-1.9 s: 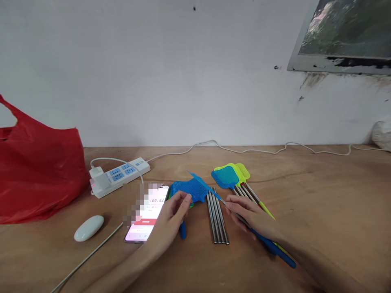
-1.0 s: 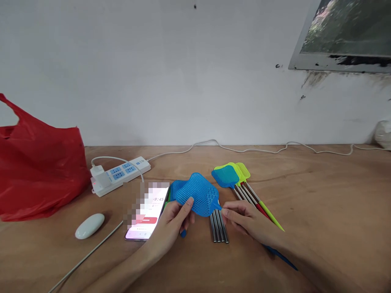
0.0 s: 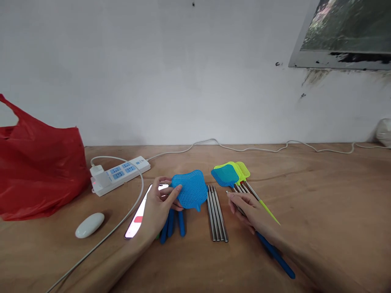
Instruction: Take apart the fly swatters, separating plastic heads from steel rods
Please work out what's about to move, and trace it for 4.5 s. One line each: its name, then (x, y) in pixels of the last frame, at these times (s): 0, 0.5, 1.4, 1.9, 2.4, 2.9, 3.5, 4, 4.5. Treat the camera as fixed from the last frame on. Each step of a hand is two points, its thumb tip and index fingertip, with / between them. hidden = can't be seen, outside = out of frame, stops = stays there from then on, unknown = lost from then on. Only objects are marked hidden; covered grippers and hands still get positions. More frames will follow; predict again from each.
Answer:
telescopic steel rod: (242, 213) (242, 213) (241, 207) (242, 207) (242, 208) (243, 205) (233, 197) (229, 198) (247, 196)
blue handle grip: (276, 256) (277, 256) (275, 253) (272, 255) (272, 256) (255, 255) (213, 217) (208, 218) (200, 211)
left hand: (184, 185)/(173, 182) (185, 187)/(182, 180) (197, 210)/(200, 198) (208, 217)/(210, 196) (203, 214)/(200, 202) (200, 216)/(202, 210) (204, 222)/(199, 225) (205, 225)/(198, 230) (201, 219)/(200, 218)
right hand: (226, 193)/(233, 213) (226, 193)/(233, 213) (229, 190)/(226, 205) (227, 191)/(225, 205) (229, 190)/(226, 205) (235, 184)/(232, 200) (239, 182)/(234, 194) (233, 190)/(230, 196) (250, 175)/(250, 186)

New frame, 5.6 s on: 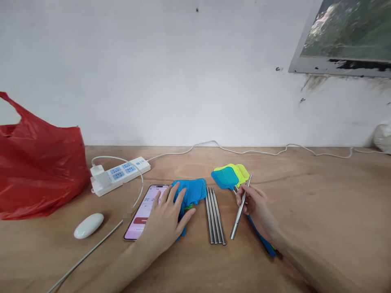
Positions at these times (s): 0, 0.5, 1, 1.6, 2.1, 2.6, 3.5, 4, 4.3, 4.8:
telescopic steel rod: (241, 207) (246, 223) (247, 232) (233, 215) (214, 208) (212, 212) (213, 228) (211, 237) (210, 240) (210, 244)
left hand: (193, 208)/(187, 191) (196, 216)/(195, 224) (196, 215)/(195, 225) (198, 218)/(196, 227) (200, 220)/(200, 223) (198, 218)/(195, 223) (196, 228)/(188, 242) (198, 237)/(193, 251) (198, 241)/(194, 253) (196, 245)/(188, 260)
right hand: (240, 183)/(240, 194) (228, 194)/(224, 208) (229, 197)/(229, 211) (239, 184)/(234, 196) (227, 195)/(226, 200) (219, 208)/(220, 212) (230, 227)/(249, 243) (226, 239)/(231, 249) (221, 240)/(227, 253) (236, 245)/(240, 260)

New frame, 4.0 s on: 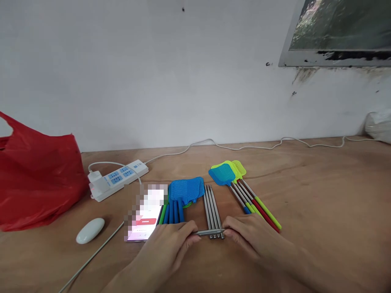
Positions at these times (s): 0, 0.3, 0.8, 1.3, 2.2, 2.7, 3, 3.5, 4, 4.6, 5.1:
telescopic steel rod: (210, 233) (209, 236) (208, 240) (214, 243) (209, 242) (206, 238) (205, 237) (209, 244) (204, 240) (213, 249) (206, 245)
left hand: (197, 234)/(192, 247) (197, 238)/(194, 249) (195, 241)/(188, 256) (203, 245)/(200, 258) (200, 244)/(193, 257) (184, 242)/(176, 258) (182, 241)/(177, 254) (195, 248)/(192, 258) (179, 244)/(176, 253) (197, 255)/(196, 263) (175, 246)/(175, 258)
right hand: (223, 234)/(229, 243) (219, 235)/(226, 247) (234, 239)/(238, 252) (225, 242)/(233, 257) (226, 243)/(230, 252) (244, 233)/(243, 249) (238, 235)/(242, 247) (219, 243)/(224, 254) (228, 240)/(231, 246) (224, 248)/(227, 258) (239, 238)/(244, 253)

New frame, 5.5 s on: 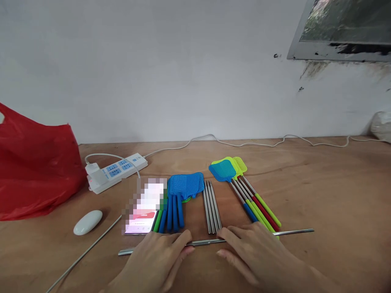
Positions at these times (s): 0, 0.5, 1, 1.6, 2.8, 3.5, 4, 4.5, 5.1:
telescopic steel rod: (214, 242) (213, 236) (206, 235) (203, 246) (195, 235) (207, 223) (210, 219) (226, 188) (252, 186)
left hand: (187, 245)/(184, 256) (173, 240)/(170, 252) (179, 240)/(174, 252) (196, 248)/(191, 258) (194, 236)/(189, 250) (186, 235)/(180, 252) (197, 234)/(190, 256) (176, 208)/(177, 211) (194, 211)/(185, 227)
right hand: (222, 250)/(225, 247) (231, 232)/(238, 244) (233, 234)/(241, 240) (235, 242)/(234, 247) (241, 212)/(244, 221) (249, 194)/(239, 201) (230, 212)/(230, 216) (231, 199)/(219, 193) (246, 167)/(253, 187)

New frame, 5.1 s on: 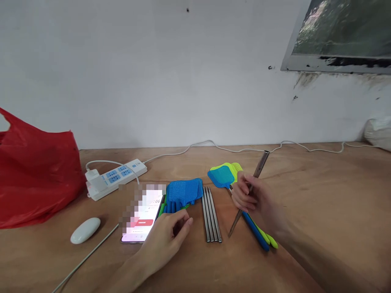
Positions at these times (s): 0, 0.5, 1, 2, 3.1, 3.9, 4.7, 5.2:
telescopic steel rod: (249, 193) (258, 198) (246, 209) (245, 190) (221, 223) stops
blue fly swatter head: (221, 176) (221, 176) (221, 176) (221, 176) (221, 176) (212, 164) (205, 188) (199, 204)
steel rod with blue grip: (245, 214) (245, 214) (245, 214) (245, 214) (245, 214) (249, 209) (254, 214) (253, 220)
left hand: (193, 218)/(184, 234) (188, 216)/(181, 231) (187, 214)/(180, 229) (185, 209)/(178, 221) (188, 217)/(187, 226) (186, 213)/(185, 224) (180, 202)/(182, 208) (183, 209)/(187, 200)
right hand: (243, 174)/(251, 194) (238, 175)/(249, 201) (226, 199)/(239, 223) (239, 183)/(235, 193) (233, 204)/(237, 205) (231, 191)/(227, 187) (230, 200)/(227, 202) (224, 209)/(233, 219)

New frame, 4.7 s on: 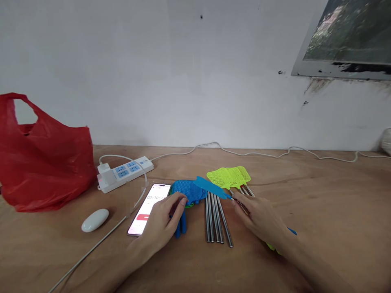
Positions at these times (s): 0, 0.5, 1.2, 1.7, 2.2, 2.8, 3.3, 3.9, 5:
blue fly swatter head: (211, 187) (204, 202) (203, 198) (205, 202) (199, 210) (185, 193) (199, 210) (208, 207) (191, 190)
steel rod with blue grip: (260, 214) (258, 220) (261, 222) (268, 217) (266, 218) (277, 210) (255, 214) stops
left hand: (185, 199)/(187, 206) (188, 206)/(192, 198) (186, 201)/(189, 199) (187, 201)/(190, 201) (186, 197)/(185, 204) (182, 186)/(179, 195) (194, 198)/(187, 208) (191, 200)/(194, 202) (185, 199)/(189, 194)
right hand: (235, 201)/(231, 204) (228, 210)/(236, 221) (230, 209)/(228, 211) (238, 212)/(232, 218) (228, 213)/(233, 224) (242, 199)/(239, 203) (226, 218)/(224, 214) (233, 219)/(222, 212) (232, 216)/(222, 215)

